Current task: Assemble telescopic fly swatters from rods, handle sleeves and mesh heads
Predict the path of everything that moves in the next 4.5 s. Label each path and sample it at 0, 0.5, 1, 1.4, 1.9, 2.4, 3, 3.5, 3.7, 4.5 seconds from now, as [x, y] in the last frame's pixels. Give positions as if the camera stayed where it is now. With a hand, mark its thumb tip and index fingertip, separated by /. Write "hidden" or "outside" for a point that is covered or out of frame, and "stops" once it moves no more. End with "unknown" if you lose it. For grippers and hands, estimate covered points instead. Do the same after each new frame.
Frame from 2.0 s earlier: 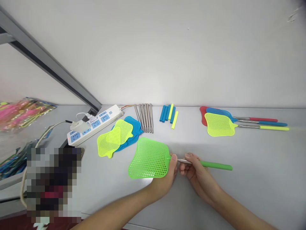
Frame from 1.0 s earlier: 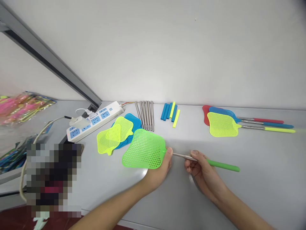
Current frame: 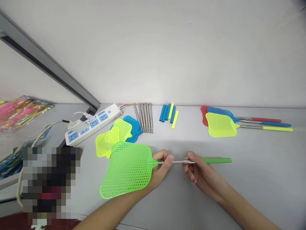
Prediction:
green telescopic fly swatter: [173, 162] [172, 172] [173, 166] [174, 166] [177, 161] [177, 156] [175, 159] [168, 167] [166, 167] [168, 164]
left hand: [172, 158]/[165, 169] [181, 162]/[183, 184] [180, 159]/[181, 178] [180, 158]/[182, 177] [176, 155]/[167, 168] [170, 150]/[160, 162] [174, 153]/[167, 169] [179, 158]/[183, 178] [180, 158]/[185, 177] [178, 157]/[170, 168]
right hand: [190, 153]/[190, 164] [184, 163]/[190, 174] [185, 158]/[187, 168] [185, 157]/[188, 168] [190, 152]/[192, 160] [196, 148]/[199, 156] [192, 151]/[192, 159] [185, 159]/[187, 171] [186, 157]/[187, 169] [191, 152]/[188, 160]

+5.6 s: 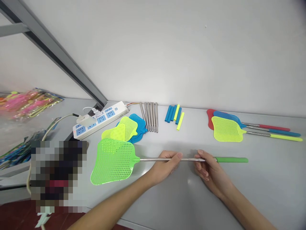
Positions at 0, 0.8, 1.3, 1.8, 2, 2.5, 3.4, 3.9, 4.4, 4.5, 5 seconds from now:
green telescopic fly swatter: [169, 160] [167, 161] [162, 167] [159, 166] [163, 162] [167, 162] [166, 172] [168, 174] [170, 172] [171, 171] [173, 169]
left hand: [181, 154]/[174, 168] [186, 158]/[177, 171] [189, 163]/[189, 175] [185, 162]/[188, 178] [183, 161]/[182, 176] [183, 161]/[176, 173] [187, 165]/[182, 178] [189, 166]/[185, 182] [188, 165]/[182, 179] [188, 164]/[182, 178] [186, 163]/[180, 177]
right hand: [200, 151]/[197, 159] [199, 151]/[195, 159] [194, 156]/[189, 167] [193, 156]/[186, 169] [193, 156]/[183, 165] [194, 157]/[186, 166] [197, 161]/[198, 160] [199, 160]/[201, 158] [202, 158]/[203, 154] [203, 157]/[204, 153] [208, 156]/[209, 151]

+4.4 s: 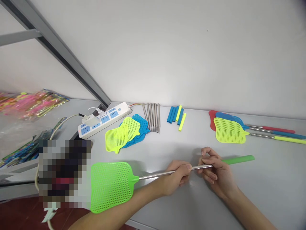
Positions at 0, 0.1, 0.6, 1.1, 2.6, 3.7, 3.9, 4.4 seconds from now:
green telescopic fly swatter: [172, 172] [173, 171] [175, 169] [173, 167] [173, 169] [171, 167] stops
left hand: [189, 165]/[184, 179] [190, 165]/[184, 179] [188, 164]/[182, 177] [186, 161]/[178, 172] [193, 164]/[189, 181] [187, 164]/[178, 174] stops
right hand: [204, 159]/[205, 155] [205, 158]/[206, 154] [210, 157]/[211, 152] [206, 156]/[208, 155] [193, 163]/[198, 181] [194, 161]/[206, 174] [196, 160]/[209, 173] [198, 157]/[212, 170]

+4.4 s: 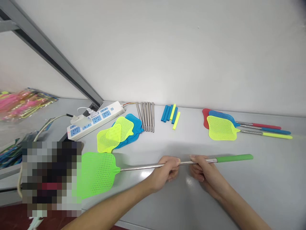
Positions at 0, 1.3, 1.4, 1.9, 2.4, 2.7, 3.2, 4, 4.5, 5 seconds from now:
green telescopic fly swatter: [164, 165] [169, 158] [168, 159] [169, 160] [169, 160] [171, 159] [167, 158] [167, 156] [165, 157] [157, 163]
left hand: [179, 160]/[169, 173] [177, 153]/[168, 168] [176, 153]/[168, 168] [177, 154]/[168, 167] [177, 155]/[168, 167] [177, 154]/[168, 166] [175, 151]/[169, 167] [165, 145]/[169, 164] [176, 152]/[173, 167] [182, 159]/[175, 173]
right hand: [190, 155]/[204, 168] [199, 149]/[209, 164] [199, 148]/[210, 164] [200, 148]/[212, 162] [202, 146]/[216, 160] [208, 143]/[220, 157] [206, 145]/[215, 160] [192, 154]/[198, 170] [191, 154]/[199, 172] [185, 159]/[194, 175]

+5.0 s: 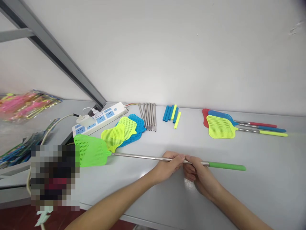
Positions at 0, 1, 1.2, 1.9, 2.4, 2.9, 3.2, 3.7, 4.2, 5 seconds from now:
green telescopic fly swatter: [160, 159] [160, 150] [161, 147] [163, 141] [166, 143] [154, 144] [148, 148] [146, 156] [141, 153] [149, 155]
left hand: [184, 155]/[178, 168] [179, 147]/[169, 158] [177, 144]/[166, 154] [168, 138]/[157, 147] [170, 137]/[164, 149] [172, 139]/[168, 152] [176, 143]/[171, 159] [179, 147]/[170, 160] [177, 145]/[167, 157] [177, 144]/[169, 158]
right hand: [187, 155]/[195, 170] [196, 149]/[207, 163] [199, 147]/[210, 162] [209, 141]/[220, 155] [211, 139]/[218, 153] [209, 138]/[214, 153] [203, 143]/[209, 158] [210, 140]/[215, 153] [214, 138]/[220, 150] [227, 135]/[230, 147]

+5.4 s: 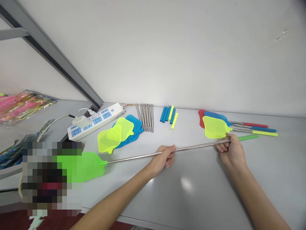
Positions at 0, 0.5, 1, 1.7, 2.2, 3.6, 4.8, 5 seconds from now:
green telescopic fly swatter: [156, 154] [158, 151] [165, 146] [163, 146] [165, 145] [202, 133] [211, 109] [209, 112]
left hand: [175, 146]/[166, 158] [173, 145]/[163, 156] [170, 144]/[160, 153] [169, 143]/[160, 153] [170, 142]/[162, 153] [148, 125]/[152, 123] [142, 96]/[142, 103] [141, 97]/[142, 106]
right hand: [225, 134]/[231, 143] [231, 133]/[239, 142] [232, 133]/[239, 143] [221, 132]/[224, 144] [201, 139]/[200, 150] [227, 129]/[224, 129] [240, 106]/[244, 116] [240, 107]/[243, 118]

